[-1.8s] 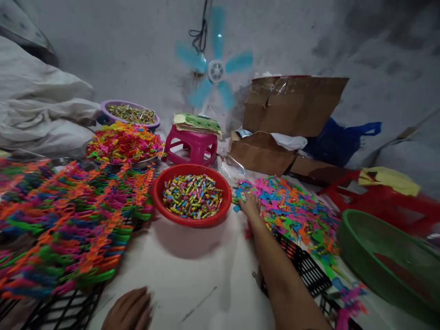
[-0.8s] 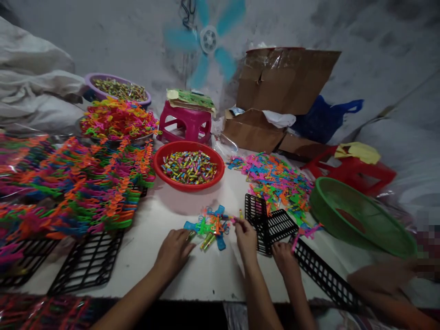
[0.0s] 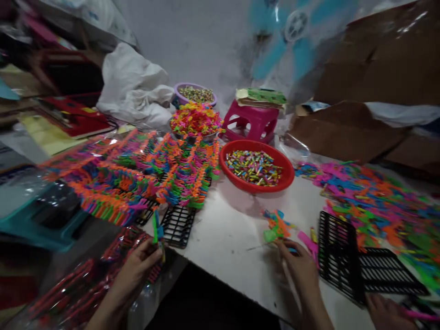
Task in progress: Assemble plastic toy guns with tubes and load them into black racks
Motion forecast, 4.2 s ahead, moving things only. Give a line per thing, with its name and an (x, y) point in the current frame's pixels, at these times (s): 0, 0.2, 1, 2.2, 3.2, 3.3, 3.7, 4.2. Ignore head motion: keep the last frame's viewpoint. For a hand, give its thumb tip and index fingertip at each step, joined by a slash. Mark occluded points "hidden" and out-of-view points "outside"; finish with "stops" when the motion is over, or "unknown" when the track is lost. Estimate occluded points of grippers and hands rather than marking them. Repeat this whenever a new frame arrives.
bunch of blue and green toy guns: (157, 231) (140, 222) (164, 247) (169, 218) hidden hidden hidden hidden
orange and green toy guns: (275, 231) (268, 223) (211, 212) (201, 212) hidden hidden hidden hidden
blue and orange toy guns: hidden hidden (282, 240) (282, 240) (281, 232) (281, 236) (200, 240) (159, 232)
blue toy gun: hidden hidden (275, 216) (275, 216) (275, 216) (275, 216) (275, 216) (275, 207)
left hand: (162, 249)/(163, 240) (155, 229)/(153, 224) (173, 240)/(175, 234) (179, 225)/(176, 225) unknown
right hand: (276, 240)/(279, 244) (270, 238)/(271, 237) (200, 218)/(205, 217) (196, 220)/(200, 225) (270, 235)/(273, 238) (284, 246)/(288, 255) (234, 246)/(226, 246) (273, 222)/(272, 220)

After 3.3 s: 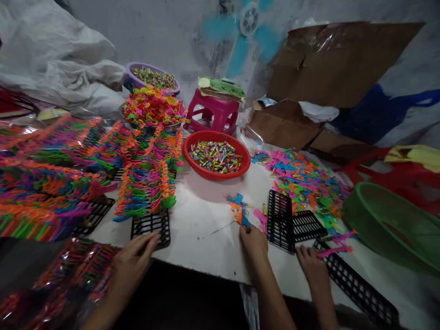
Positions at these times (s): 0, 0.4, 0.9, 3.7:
black plastic rack: (280, 220) (280, 220) (280, 220) (261, 218)
blue and orange toy guns: (241, 216) (161, 235) (112, 236) (130, 216)
blue toy gun: (237, 199) (237, 199) (236, 192) (172, 203)
left hand: (157, 241)/(158, 235) (190, 246)/(191, 244) (131, 233)/(131, 231) (177, 242)/(177, 238)
right hand: (244, 224)/(247, 232) (198, 233)/(191, 235) (235, 205)/(235, 204) (262, 220)/(272, 218)

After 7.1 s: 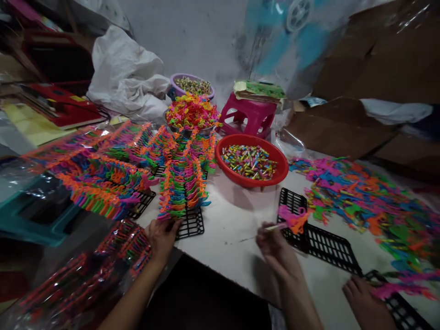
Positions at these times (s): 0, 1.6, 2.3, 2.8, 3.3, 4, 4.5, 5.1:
pink toy gun: (291, 219) (203, 206) (203, 206) hidden hidden hidden hidden hidden
orange and pink toy guns: hidden hidden hidden (196, 229) (159, 238) (167, 219) (171, 220) (164, 218)
green and orange toy guns: hidden hidden (346, 195) (214, 239) (238, 213) (209, 209) (203, 211) (203, 215)
right hand: (270, 226)/(266, 225) (266, 200)/(266, 195) (335, 194)/(337, 193) (220, 258)/(215, 245) (227, 224)/(228, 222) (199, 215)/(204, 219) (196, 217)/(200, 219) (201, 227)/(196, 224)

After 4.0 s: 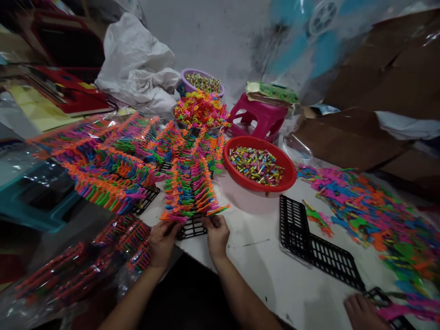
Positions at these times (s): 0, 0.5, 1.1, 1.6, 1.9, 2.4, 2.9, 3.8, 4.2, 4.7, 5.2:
green and orange toy guns: (216, 211) (210, 213) (209, 216) (209, 216) (209, 216) (209, 216) (209, 216) (209, 216) (209, 216) hidden hidden
bunch of green, orange and pink toy guns: (315, 216) (315, 216) (315, 216) (315, 216) (315, 216) (315, 216) (318, 216) (232, 244) (173, 240) (152, 235) (164, 235)
pink toy gun: hidden hidden hidden hidden hidden hidden hidden (228, 229) (232, 236) (258, 224) (219, 224)
right hand: (205, 216)/(209, 220) (202, 218)/(205, 220) (206, 228)/(201, 225) (201, 246)/(196, 232) (201, 246)/(196, 232) (263, 215)/(256, 213) (318, 212)/(321, 213) (267, 238)/(263, 236) (226, 247)/(223, 239) (246, 241)/(249, 241) (204, 228)/(207, 225)

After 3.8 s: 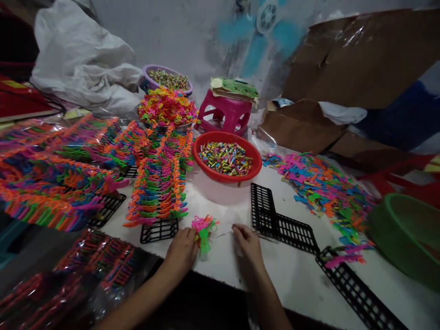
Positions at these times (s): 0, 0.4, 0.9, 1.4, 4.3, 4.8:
bunch of green, orange and pink toy guns: (204, 237) (133, 246) (110, 246) (127, 244) hidden hidden
pink toy gun: (200, 224) (204, 230) (229, 214) (192, 221) hidden hidden
blue and orange toy guns: hidden hidden hidden hidden (232, 221) (186, 268)
left hand: (196, 238)/(200, 235) (147, 243)/(141, 235) (128, 243)/(128, 237) (144, 240)/(140, 242) unknown
right hand: (236, 226)/(234, 224) (197, 242)/(195, 235) (217, 232)/(221, 232) (174, 228)/(178, 224) (243, 215)/(237, 213) (240, 184)/(242, 186)

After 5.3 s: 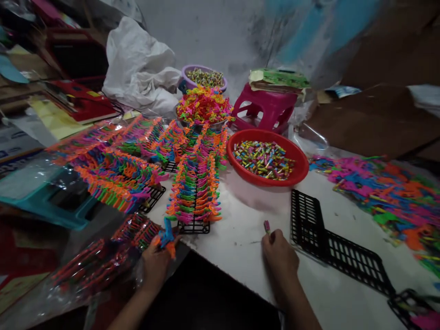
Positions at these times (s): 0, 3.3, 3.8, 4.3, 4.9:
green plastic basket: hidden hidden (369, 131) (285, 145) (281, 146)
blue and orange toy guns: (167, 237) (173, 211) hidden hidden hidden
small tube with pink cap: (267, 228) (282, 240) (282, 240) (282, 240) hidden
left hand: (175, 238)/(172, 234) (267, 258)/(275, 242) (224, 223)/(223, 209) (213, 244)/(220, 236) (204, 213)/(199, 196)

